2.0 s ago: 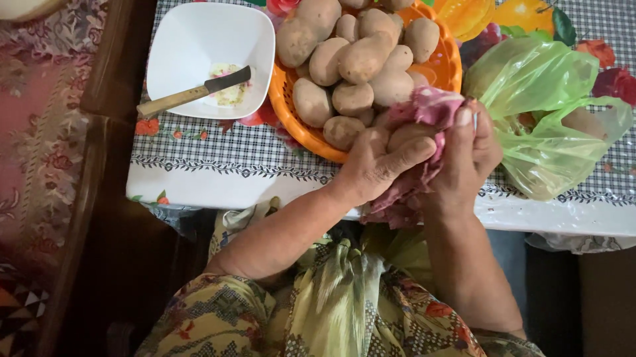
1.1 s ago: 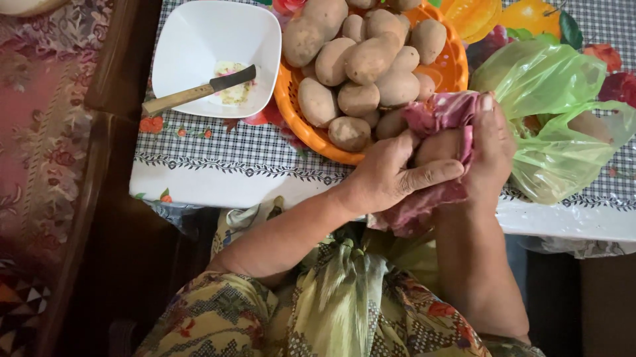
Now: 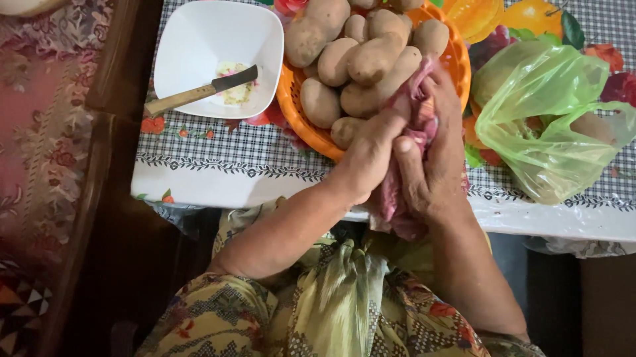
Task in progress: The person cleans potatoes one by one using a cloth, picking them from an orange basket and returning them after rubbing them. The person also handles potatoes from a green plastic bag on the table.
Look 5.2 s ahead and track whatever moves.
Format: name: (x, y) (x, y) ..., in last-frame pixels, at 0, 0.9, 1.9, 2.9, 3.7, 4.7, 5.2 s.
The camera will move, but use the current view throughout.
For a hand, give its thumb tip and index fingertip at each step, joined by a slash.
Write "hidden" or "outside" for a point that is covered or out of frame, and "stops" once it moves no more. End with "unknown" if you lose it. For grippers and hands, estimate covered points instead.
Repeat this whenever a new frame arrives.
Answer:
pink cloth: (412, 139) (444, 137) (427, 147) (471, 140) (434, 168) (445, 168) (478, 141)
small oblong potato: (428, 139) (410, 132) (420, 120) (451, 130) (446, 154) (448, 147) (439, 121)
left hand: (405, 118)/(427, 104) (399, 100)/(423, 115) (427, 133)/(427, 100) (433, 148)/(438, 126) (445, 180)/(454, 143) (449, 169)/(439, 120) (440, 149)/(427, 99)
right hand: (404, 134)/(433, 83) (481, 122)/(462, 92) (501, 117)/(502, 93) (564, 128)/(554, 102) (479, 103)/(457, 95) (551, 114)/(510, 102) (551, 107)/(501, 69)

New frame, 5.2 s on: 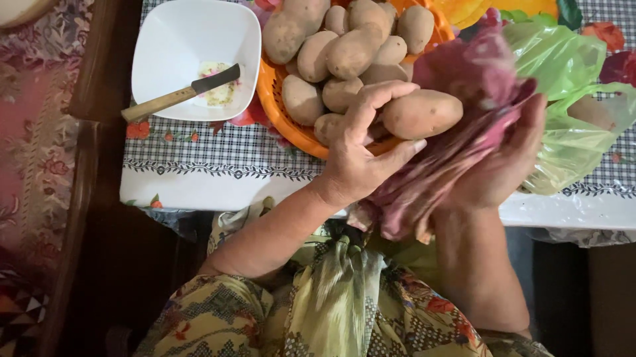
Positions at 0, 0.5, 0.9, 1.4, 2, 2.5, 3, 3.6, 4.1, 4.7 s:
pink cloth: (462, 134) (444, 162) (508, 154) (490, 146) (493, 143) (472, 136) (429, 142) (472, 175) (474, 189) (472, 166)
small oblong potato: (422, 114) (428, 142) (386, 93) (377, 135) (383, 115) (383, 127) (390, 136) (384, 128) stops
green plastic bag: (564, 107) (564, 107) (564, 107) (564, 107) (564, 107) (564, 107) (564, 107) (559, 131) (553, 113) (560, 135)
left hand: (422, 144)/(404, 93) (421, 163)/(419, 118) (390, 125)/(369, 69) (369, 143)/(377, 118) (372, 118)/(372, 94) (373, 136)/(378, 102) (383, 149)/(384, 123) (565, 100)/(574, 94) (583, 128)/(620, 104) (575, 102)/(580, 84)
right hand: (536, 95)/(481, 57) (508, 83)/(478, 81) (634, 104)/(609, 91) (596, 95)/(575, 80) (598, 92)/(569, 74) (548, 89)/(524, 65) (442, 100)/(442, 82) (396, 116)/(406, 94) (392, 117)/(403, 91) (382, 124)/(393, 92)

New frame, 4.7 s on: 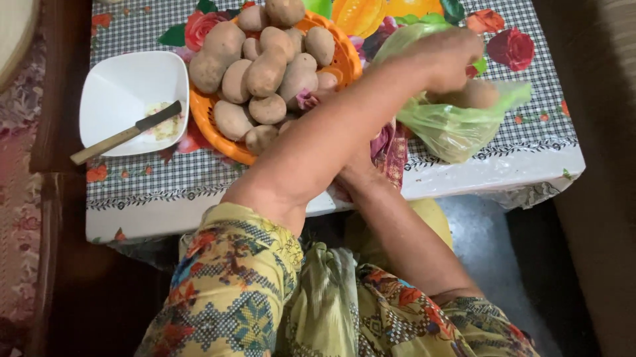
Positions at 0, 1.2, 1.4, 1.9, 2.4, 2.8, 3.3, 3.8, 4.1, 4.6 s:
pink cloth: (388, 149) (389, 124) (394, 105) (278, 95) (306, 96) (365, 102) (276, 133) (345, 110) (351, 113) (287, 137)
large oval potato: (473, 95) (333, 96) (314, 93) (298, 116) (318, 132) (306, 105) (296, 126) (314, 131) (299, 107) (301, 123)
green plastic bag: (449, 109) (385, 89) stops
left hand: (467, 80)/(468, 64) (301, 96)/(322, 75) (268, 86)/(307, 80) (268, 82)/(297, 83) (310, 131)/(305, 93) (255, 90)/(307, 97) (261, 84)/(295, 90) (291, 119)/(311, 103) (243, 78)/(293, 89) (262, 92)/(306, 86)
right hand: (303, 127)/(306, 99) (435, 70)/(422, 53) (464, 48)/(425, 42) (284, 86)/(286, 62) (332, 69)/(317, 92) (406, 28)/(366, 27) (284, 90)/(276, 79) (362, 41)/(341, 59) (392, 37)/(355, 25) (303, 92)/(289, 76)

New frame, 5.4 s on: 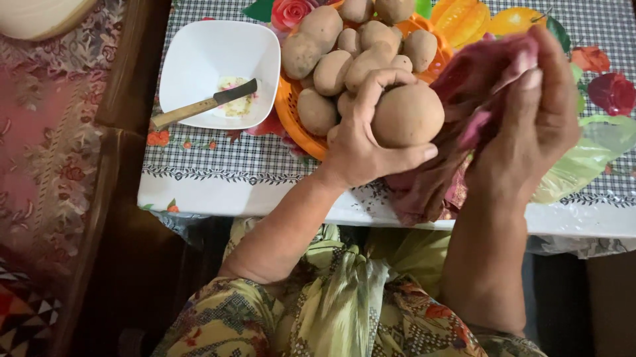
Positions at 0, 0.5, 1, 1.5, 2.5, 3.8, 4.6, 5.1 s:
pink cloth: (462, 124) (416, 179) (401, 149) (425, 128) (412, 150) (423, 165) (449, 124) (402, 102)
large oval potato: (407, 116) (405, 126) (382, 110) (381, 87) (410, 99) (423, 108) (375, 99) (388, 119)
left hand: (430, 152)/(409, 87) (413, 160)/(409, 98) (373, 110)/(397, 75) (353, 74)/(382, 57) (410, 111)/(400, 77) (405, 120)/(400, 79) (346, 72)/(384, 68) (404, 112)/(397, 89)
right hand: (520, 72)/(517, 43) (444, 75)/(429, 70) (417, 96)/(417, 86) (462, 89)/(452, 70) (491, 98)/(474, 67) (484, 68)/(462, 70) (479, 114)/(467, 117) (442, 110)/(422, 91)

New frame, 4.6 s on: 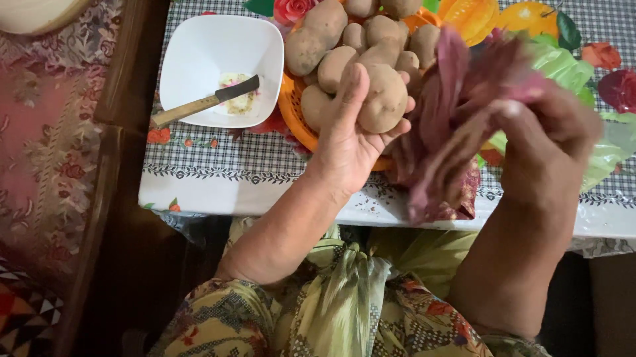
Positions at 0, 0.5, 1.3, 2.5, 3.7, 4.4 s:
pink cloth: (457, 124) (409, 101) (468, 135) (476, 135) (505, 135) (433, 125)
large oval potato: (381, 98) (393, 119) (447, 120) (438, 121) (402, 108) (396, 101)
left hand: (352, 70)/(390, 66) (411, 112)/(403, 87) (446, 139)/(442, 111) (418, 109)/(439, 111) (405, 134)/(426, 77) (595, 130)/(610, 111)
right hand: (489, 114)/(476, 117) (451, 110)/(430, 90) (535, 75)/(497, 64) (539, 64)/(495, 46) (619, 83)/(580, 55) (447, 94)/(435, 81)

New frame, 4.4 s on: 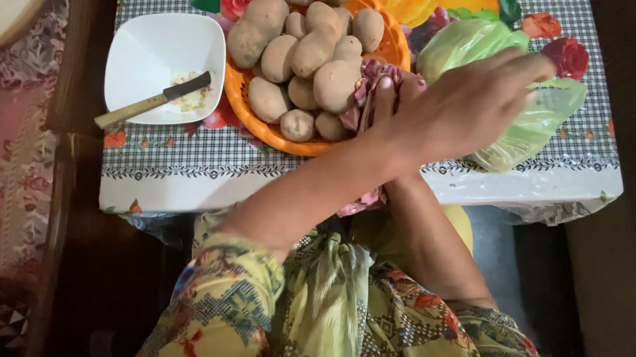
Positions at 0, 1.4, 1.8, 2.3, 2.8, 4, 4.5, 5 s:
pink cloth: (373, 104) (397, 104) (380, 187) (342, 81) (389, 108) (397, 100) (321, 95) (398, 73)
large long potato: hidden hidden (444, 72) (336, 87) (364, 102) (317, 77) (313, 101) (358, 107)
green plastic bag: (502, 109) (495, 103) (479, 104) stops
left hand: (519, 94)/(530, 74) (497, 135)/(510, 120) (458, 118)/(445, 37) (314, 57)/(341, 50) (381, 119)/(371, 68) (273, 49)/(322, 39) (307, 61)/(338, 56) (362, 103)/(380, 79)
right hand: (379, 73)/(370, 61) (382, 80)/(376, 77) (489, 68)/(453, 42) (368, 66)/(371, 15) (407, 20)/(386, 25) (467, 20)/(447, 21) (345, 85)/(337, 55) (438, 29)/(418, 19)

